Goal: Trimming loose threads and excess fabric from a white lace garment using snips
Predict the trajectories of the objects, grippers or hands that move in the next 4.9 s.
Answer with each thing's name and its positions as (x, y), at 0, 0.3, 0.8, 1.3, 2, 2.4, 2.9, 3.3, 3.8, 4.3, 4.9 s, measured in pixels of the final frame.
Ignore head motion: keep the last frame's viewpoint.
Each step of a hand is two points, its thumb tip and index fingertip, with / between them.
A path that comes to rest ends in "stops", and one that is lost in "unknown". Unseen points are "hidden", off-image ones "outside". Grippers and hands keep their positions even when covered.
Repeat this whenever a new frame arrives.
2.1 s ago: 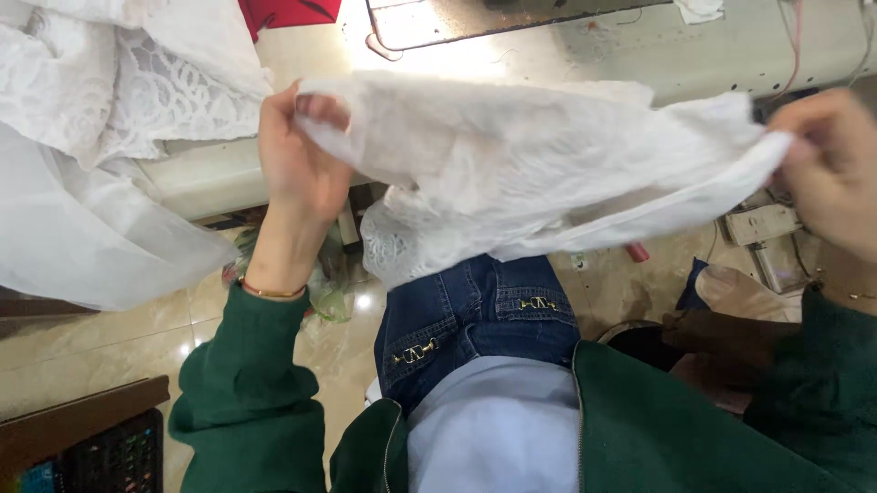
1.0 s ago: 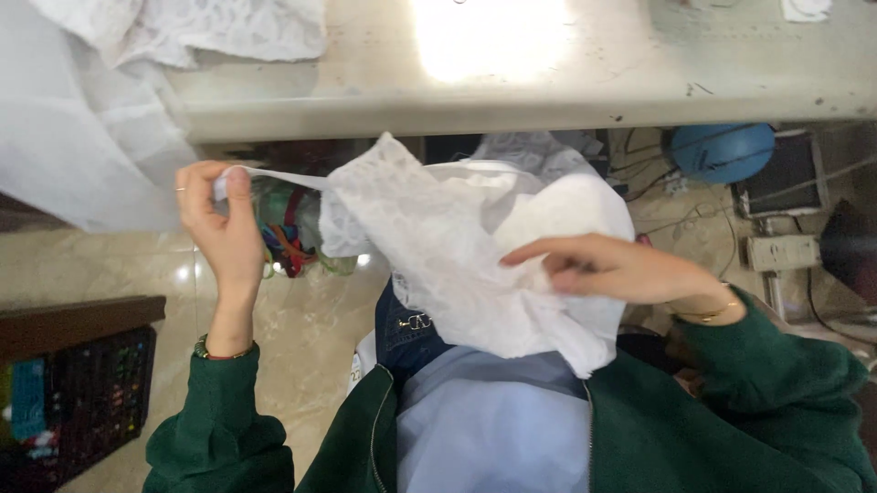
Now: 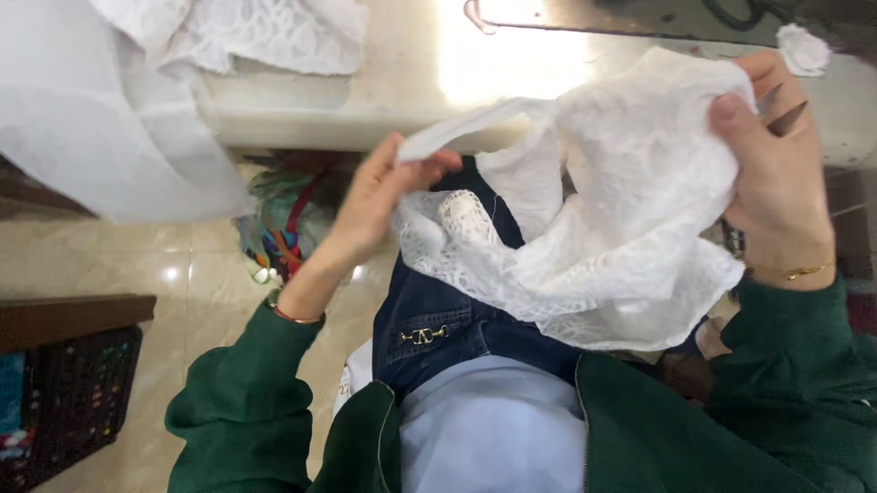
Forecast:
white lace garment: (603, 212) (651, 215) (648, 220) (579, 231) (579, 256) (522, 252) (575, 265) (568, 254) (607, 258) (490, 236) (552, 273)
metal thread snips: (781, 114) (828, 111) outside outside (839, 189) (824, 225) (807, 264) hidden hidden hidden (766, 258)
left hand: (423, 161)/(440, 158) (575, 206)/(562, 132) (543, 62)/(534, 27) (497, 60)/(479, 74) (530, 268)/(498, 270) (611, 304)/(582, 306) (442, 260)/(420, 248) (576, 288)/(556, 239) (520, 267)/(537, 216) (526, 309)/(518, 300) (525, 263)/(522, 240)
right hand: (715, 102)/(718, 93) (763, 100)/(738, 86) outside/(873, 68) (849, 122)/(851, 98) (780, 161)/(780, 142) (626, 328)/(599, 255) (743, 267)/(748, 249) (682, 262)/(693, 192) (679, 251)/(683, 241) (682, 210)/(682, 165) (702, 265)/(697, 258)

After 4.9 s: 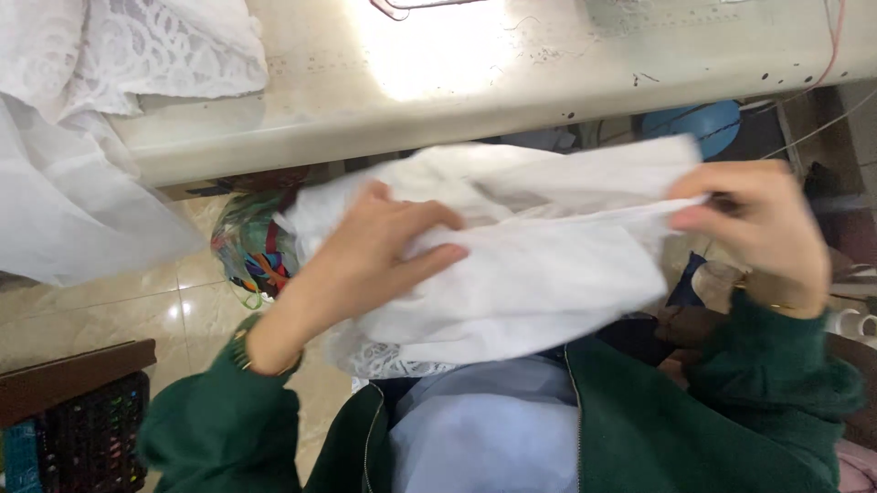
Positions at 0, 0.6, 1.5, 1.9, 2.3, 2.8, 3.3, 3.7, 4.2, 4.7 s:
white lace garment: (507, 260) (486, 233) (455, 241) (503, 234) (473, 236) (468, 251) (464, 244) (475, 216) (464, 226) (466, 218)
metal thread snips: (724, 204) (737, 171) (595, 219) (711, 193) (660, 205) (610, 217) (611, 203) (634, 210) (617, 190) (618, 191)
left hand: (469, 259)/(465, 234) (465, 213)/(401, 198) (454, 230)/(412, 226) (393, 191)/(397, 230) (431, 220)/(428, 233) (457, 202)/(451, 203) (463, 209)/(452, 184) (461, 236)/(458, 265) (501, 272)/(498, 289) (452, 222)/(455, 237)
right hand: (662, 222)/(656, 216) (675, 174)/(690, 157) (543, 222)/(554, 212) (691, 151)/(695, 161) (608, 174)/(620, 188) (566, 215)/(566, 206) (570, 196)/(577, 194) (605, 180)/(618, 197) (596, 170)/(610, 184) (598, 164)/(606, 177)

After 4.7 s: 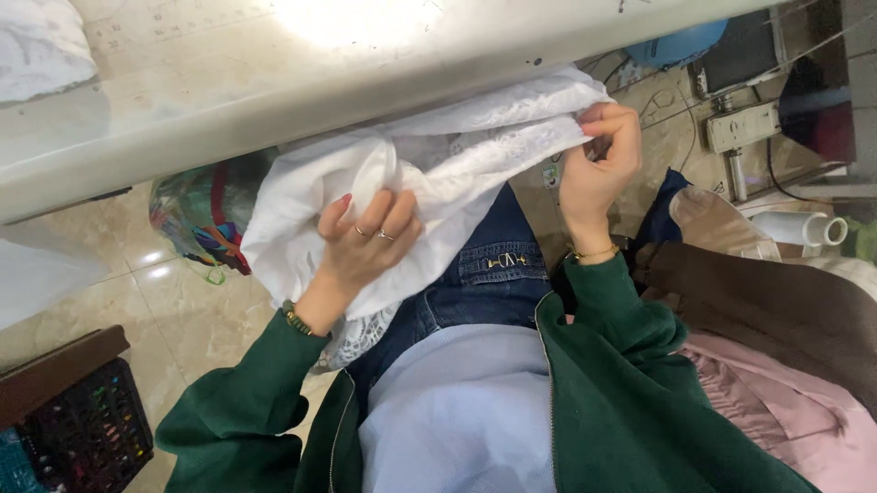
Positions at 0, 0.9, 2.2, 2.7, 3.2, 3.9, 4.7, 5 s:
white lace garment: (418, 199) (413, 223) (410, 222) (400, 238) (389, 232) (416, 223) (396, 229) (395, 228)
metal thread snips: (598, 148) (597, 206) (551, 184) (503, 224) (524, 235) (524, 213) (508, 176) (505, 187)
left hand: (401, 207)/(408, 221) (416, 215)/(398, 210) (394, 194)/(389, 214) (373, 211)/(399, 194) (324, 185)/(311, 184) (439, 219)/(415, 179) (371, 157)/(387, 155) (369, 195)/(354, 180)
right hand: (573, 114)/(583, 132) (583, 164)/(596, 146) (505, 156)/(503, 134) (460, 209)/(459, 203) (468, 221)/(466, 213) (473, 199)/(464, 194) (450, 179)/(458, 167) (452, 176)/(459, 169)

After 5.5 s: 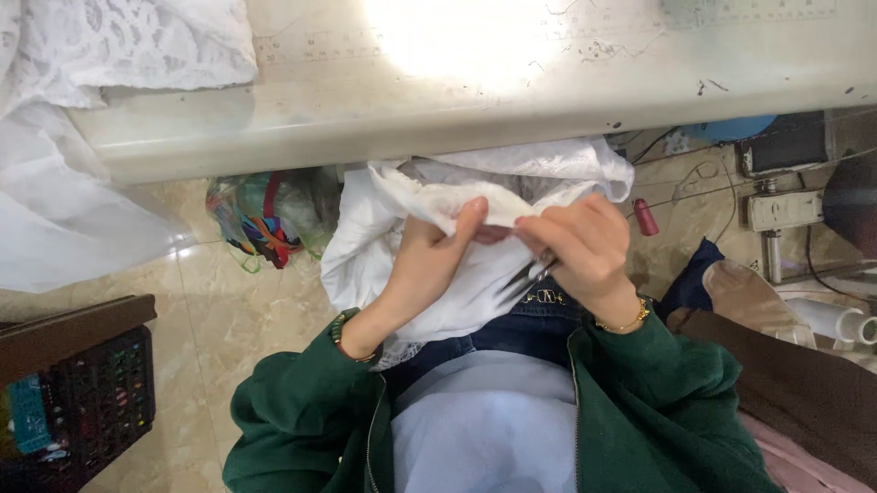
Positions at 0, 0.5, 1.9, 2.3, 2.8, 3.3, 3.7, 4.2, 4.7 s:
white lace garment: (473, 240) (474, 241) (448, 246) (446, 245) (446, 245) (445, 245) (456, 243) (458, 250) (444, 250)
metal thread snips: (530, 275) (598, 197) (508, 219) (488, 208) (489, 208) (490, 207) (519, 196) (529, 165) (485, 206)
left hand: (490, 212)/(489, 218) (421, 176)/(468, 183) (466, 206)/(469, 198) (430, 181)/(454, 184) (432, 183)/(463, 185) (433, 187)/(463, 188) (453, 214)/(455, 215) (467, 204)/(471, 199) (448, 189)/(456, 187)
right hand: (521, 218)/(523, 221) (576, 184)/(575, 177) (507, 233)/(487, 188) (489, 221)/(465, 178) (488, 221)/(465, 178) (488, 220)/(467, 182) (486, 210)/(489, 177) (504, 181)/(496, 185) (487, 218)/(467, 179)

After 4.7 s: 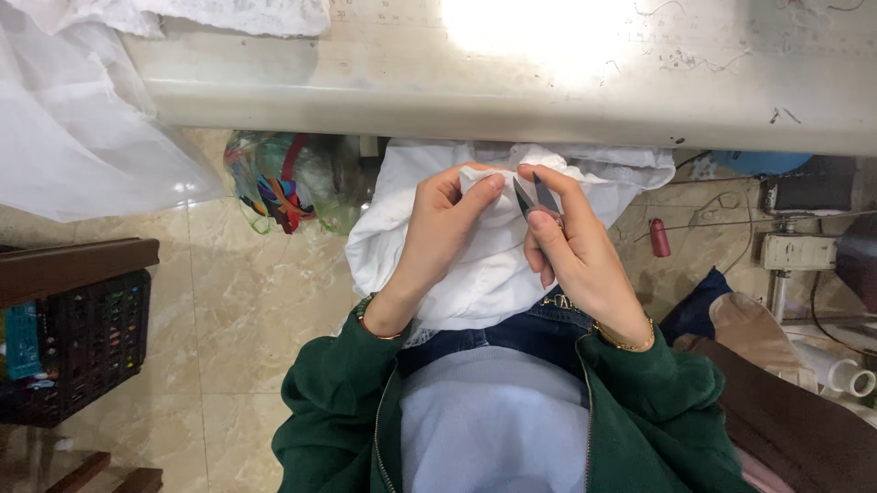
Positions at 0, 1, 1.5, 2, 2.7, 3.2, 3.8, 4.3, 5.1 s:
left hand: (503, 177)/(511, 176) (471, 175)/(484, 193) (482, 171)/(491, 203) (482, 173)/(493, 204) (483, 182)/(498, 206) (525, 193)/(526, 188) (524, 191)/(519, 173) (523, 193)/(521, 177) (522, 192)/(520, 182)

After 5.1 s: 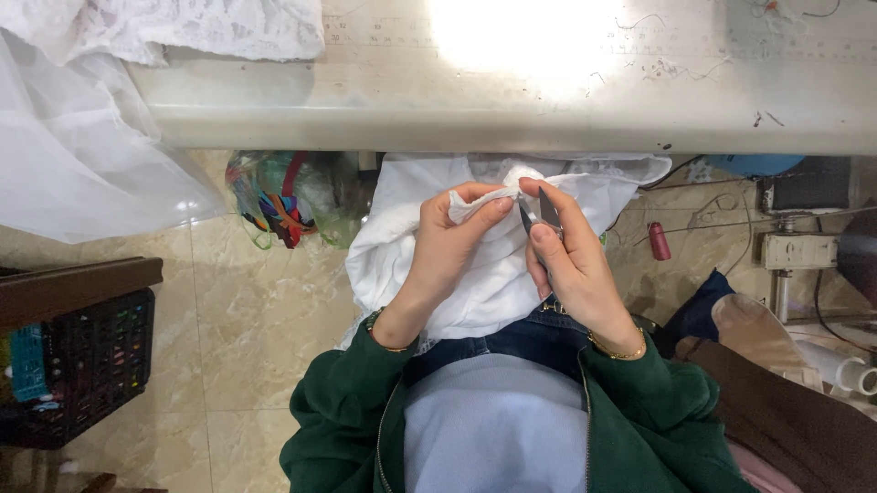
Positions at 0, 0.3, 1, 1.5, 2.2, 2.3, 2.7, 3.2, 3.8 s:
metal thread snips: (540, 215) (537, 215) (567, 207) (560, 231) (573, 214) (566, 221) (536, 220) (536, 220) (561, 210)
left hand: (514, 201)/(512, 191) (514, 201)/(511, 191) (511, 204)/(506, 194) (522, 209)/(520, 196) (518, 205)/(520, 191) (508, 194)/(517, 185) (510, 193)/(519, 188) (513, 195)/(521, 189) (537, 224)/(539, 217)
right hand: (540, 226)/(524, 184) (539, 226)/(523, 185) (569, 210)/(539, 177) (550, 240)/(549, 220) (575, 222)/(542, 214) (564, 229)/(540, 197) (535, 234)/(523, 194) (534, 233)/(523, 193) (556, 219)/(541, 208)

